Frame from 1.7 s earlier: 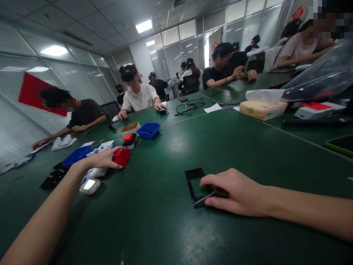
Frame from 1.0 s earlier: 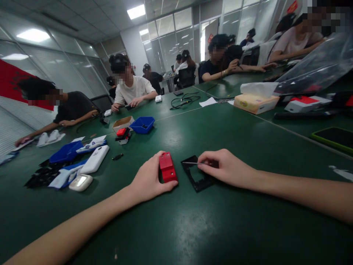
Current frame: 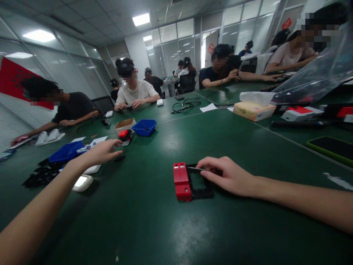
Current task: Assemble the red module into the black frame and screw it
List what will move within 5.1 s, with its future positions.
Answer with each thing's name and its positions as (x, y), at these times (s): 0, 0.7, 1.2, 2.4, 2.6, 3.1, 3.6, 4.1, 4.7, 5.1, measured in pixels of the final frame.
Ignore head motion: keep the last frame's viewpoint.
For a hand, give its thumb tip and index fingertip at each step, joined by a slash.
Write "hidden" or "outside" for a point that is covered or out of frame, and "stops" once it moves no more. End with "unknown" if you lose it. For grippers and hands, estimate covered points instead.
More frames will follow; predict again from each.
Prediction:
black plastic frame: (200, 182) (200, 182) (200, 182) (200, 182) (200, 182) (200, 182) (217, 151) (205, 166) (201, 161) (204, 181)
small screwdriver: (204, 170) (203, 166) (198, 162) stops
small black clip with screw: (119, 158) (145, 172) (169, 186) hidden hidden hidden hidden hidden hidden hidden
left hand: (126, 152)/(125, 146) (173, 181)/(172, 181) (171, 177)/(174, 179) (185, 202)/(185, 172) (181, 196)/(185, 173) (178, 196)/(182, 172) (186, 207)/(183, 168) (187, 213)/(187, 170) (187, 206)/(182, 163) (184, 204)/(182, 162)
right hand: (201, 173)/(196, 172) (203, 162)/(201, 163) (203, 166)/(198, 166) (204, 170)/(203, 174) (204, 171)/(204, 174) (202, 168)/(203, 170) (208, 145)/(212, 151) (206, 153)/(202, 152) (210, 151)/(200, 156) (211, 196)/(191, 174)

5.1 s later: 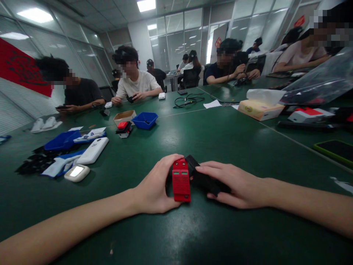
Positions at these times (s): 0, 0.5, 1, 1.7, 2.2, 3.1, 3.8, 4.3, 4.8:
red module: (181, 180) (184, 180) (184, 181) (183, 193) (184, 181) (188, 183) (195, 182) (196, 180) (199, 184)
black plastic frame: (207, 179) (205, 179) (205, 175) (204, 177) (213, 188) (213, 180) (210, 176) (202, 181) (206, 185)
left hand: (184, 200)/(184, 157) (184, 200)/(185, 156) (184, 199)/(185, 158) (181, 214)/(192, 163) (174, 196)/(188, 166) (175, 196)/(189, 166) (179, 195)/(190, 163) (177, 194)/(192, 167) (177, 192)/(194, 177)
right hand: (213, 194)/(193, 170) (214, 197)/(200, 171) (222, 193)/(209, 189) (222, 183)/(207, 183) (221, 189)/(208, 185) (219, 175)/(209, 179) (217, 174)/(206, 171) (211, 177)/(196, 171) (215, 195)/(198, 170)

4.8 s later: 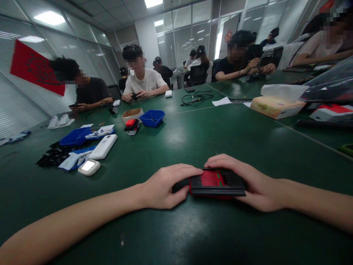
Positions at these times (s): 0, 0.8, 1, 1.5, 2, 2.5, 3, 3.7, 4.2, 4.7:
red module: (210, 183) (211, 182) (212, 182) (211, 181) (212, 182) (210, 178) (204, 174) (206, 173) (188, 186) (185, 178)
black plastic frame: (217, 184) (214, 185) (215, 185) (210, 185) (211, 188) (211, 184) (201, 170) (202, 165) (188, 185) (185, 172)
left hand: (186, 189)/(204, 175) (192, 199)/(207, 174) (191, 197)/(206, 173) (191, 194)/(200, 172) (195, 203)/(201, 176) (193, 196)/(199, 178) (187, 175)/(192, 164) (192, 190)/(198, 160) (189, 192)/(199, 165) (187, 185)/(193, 162)
right hand: (227, 194)/(209, 168) (233, 191)/(216, 170) (232, 193)/(215, 173) (228, 191)/(213, 176) (223, 196)/(214, 178) (218, 197)/(207, 173) (214, 190)/(210, 165) (220, 184)/(213, 160) (224, 202)/(205, 195) (220, 194)/(205, 189)

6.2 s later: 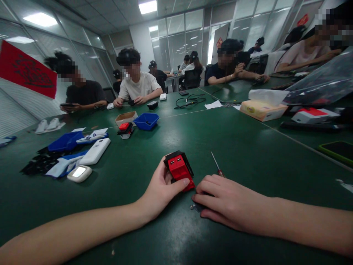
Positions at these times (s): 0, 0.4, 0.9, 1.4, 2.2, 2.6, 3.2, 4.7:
red module: (180, 172) (180, 170) (188, 165) (192, 166) (191, 166) (192, 165) (192, 167) (194, 180)
black plastic frame: (176, 159) (176, 158) (180, 159) (183, 161) (183, 161) (183, 161) (183, 162) (183, 169)
small black clip with screw: (196, 206) (192, 192) (199, 179) (195, 181) (196, 179) (196, 178) (194, 178) (199, 182)
left hand: (190, 180)/(179, 159) (186, 172)/(180, 158) (196, 182)/(188, 154) (200, 189)/(190, 159) (199, 186)/(190, 158) (200, 184)/(191, 159) (199, 185)/(191, 160) (199, 184)/(194, 167)
right hand: (202, 211)/(195, 204) (208, 195)/(196, 195) (207, 176)/(200, 177) (205, 182)/(200, 182) (205, 180)/(202, 182) (204, 179)/(203, 181) (205, 179)/(202, 184) (210, 179)/(202, 181)

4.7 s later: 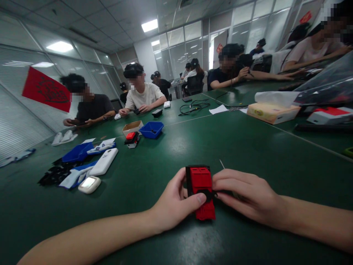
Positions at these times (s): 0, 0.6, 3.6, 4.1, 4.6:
red module: (203, 192) (204, 194) (191, 177) stops
black plastic frame: (191, 180) (192, 182) (181, 170) stops
small screwdriver: (223, 166) (223, 166) hidden hidden (234, 199)
small black clip with screw: (208, 195) (210, 198) (197, 179) stops
left hand: (209, 197)/(202, 177) (210, 200)/(205, 178) (196, 180)/(191, 163) stops

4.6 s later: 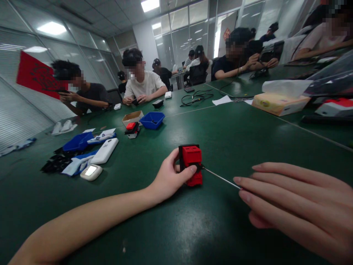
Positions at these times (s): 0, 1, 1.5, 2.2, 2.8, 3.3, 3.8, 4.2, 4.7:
small screwdriver: (236, 186) (237, 182) (238, 184) (229, 185) (230, 185) (238, 185) (238, 185) (237, 186) (238, 190)
right hand: (254, 212)/(234, 205) (261, 203)/(239, 197) (259, 204)/(239, 199) (255, 214)/(240, 209) (260, 212)/(239, 207) (261, 207)/(241, 203) unknown

